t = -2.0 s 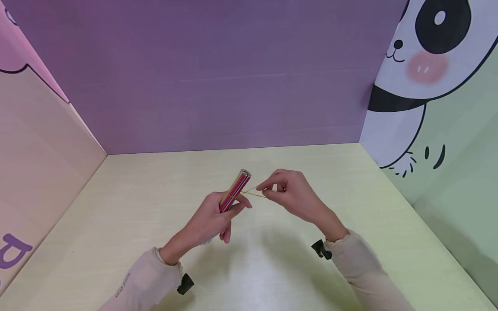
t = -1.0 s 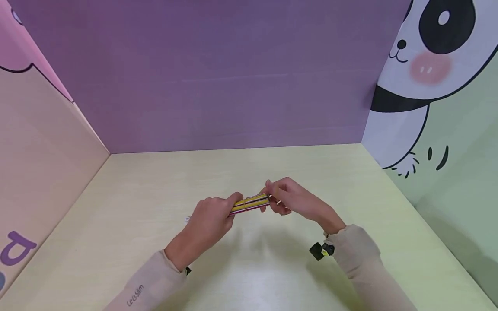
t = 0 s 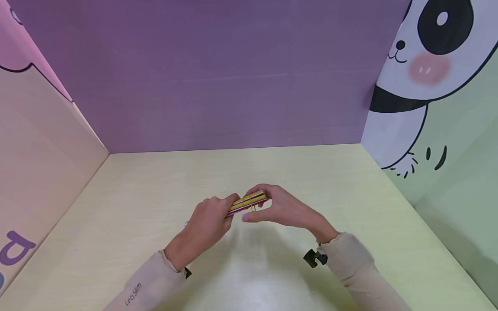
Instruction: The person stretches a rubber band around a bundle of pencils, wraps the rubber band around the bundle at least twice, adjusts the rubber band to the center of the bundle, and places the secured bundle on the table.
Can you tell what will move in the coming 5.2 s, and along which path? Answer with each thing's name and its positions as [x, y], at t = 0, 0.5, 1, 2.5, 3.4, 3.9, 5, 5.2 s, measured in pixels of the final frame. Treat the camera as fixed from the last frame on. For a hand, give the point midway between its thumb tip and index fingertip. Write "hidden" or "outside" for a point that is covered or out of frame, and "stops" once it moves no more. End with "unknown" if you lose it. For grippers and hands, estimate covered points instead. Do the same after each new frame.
bundle of striped pencils: [230, 209] [223, 198] [219, 196] [217, 194] [222, 196] [224, 198] [222, 203] [224, 204]
yellow rubber band: [252, 206] [241, 198] [238, 193] [240, 191] [239, 187] [239, 194] [247, 201] [251, 202]
left hand: [229, 207] [226, 201] [222, 201] [224, 198] [220, 194] [217, 193] [214, 197] [218, 200]
right hand: [238, 208] [239, 214] [237, 209] [239, 195] [243, 197] [243, 188] [241, 210] [238, 214]

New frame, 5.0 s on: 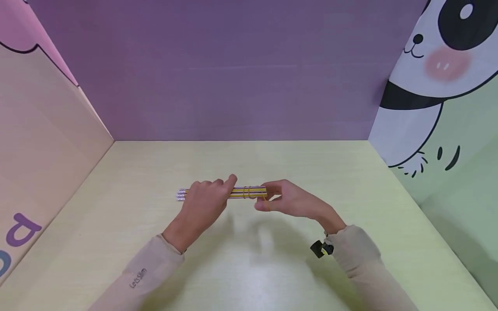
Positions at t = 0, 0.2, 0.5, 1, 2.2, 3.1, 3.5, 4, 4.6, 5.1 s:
bundle of striped pencils: [227, 194] [229, 195] [230, 196] [230, 194] [240, 206] [239, 205] [245, 184] [249, 186] [245, 202] [246, 201]
yellow rubber band: [253, 193] [256, 194] [252, 191] [252, 187] [261, 202] [256, 203] [271, 182] [272, 185] [270, 203] [273, 200]
left hand: [219, 188] [223, 190] [225, 193] [225, 192] [231, 202] [230, 203] [220, 188] [219, 190] [223, 200] [227, 202]
right hand: [246, 202] [243, 205] [241, 198] [254, 182] [250, 203] [248, 204] [266, 183] [265, 186] [252, 200] [257, 208]

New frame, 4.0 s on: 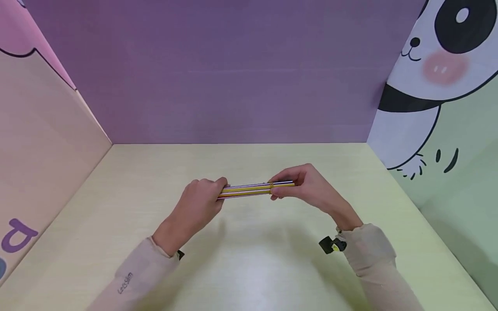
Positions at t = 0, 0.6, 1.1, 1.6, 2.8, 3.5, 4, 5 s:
bundle of striped pencils: [247, 189] [243, 205] [244, 204] [246, 209] [248, 210] [248, 207] [249, 204] [249, 189]
yellow rubber band: [271, 188] [269, 206] [272, 203] [273, 209] [262, 210] [262, 207] [258, 205] [252, 189]
left hand: [217, 193] [222, 204] [225, 205] [224, 209] [227, 211] [226, 210] [225, 205] [226, 179]
right hand: [263, 189] [251, 203] [255, 212] [255, 214] [253, 220] [252, 218] [258, 209] [257, 190]

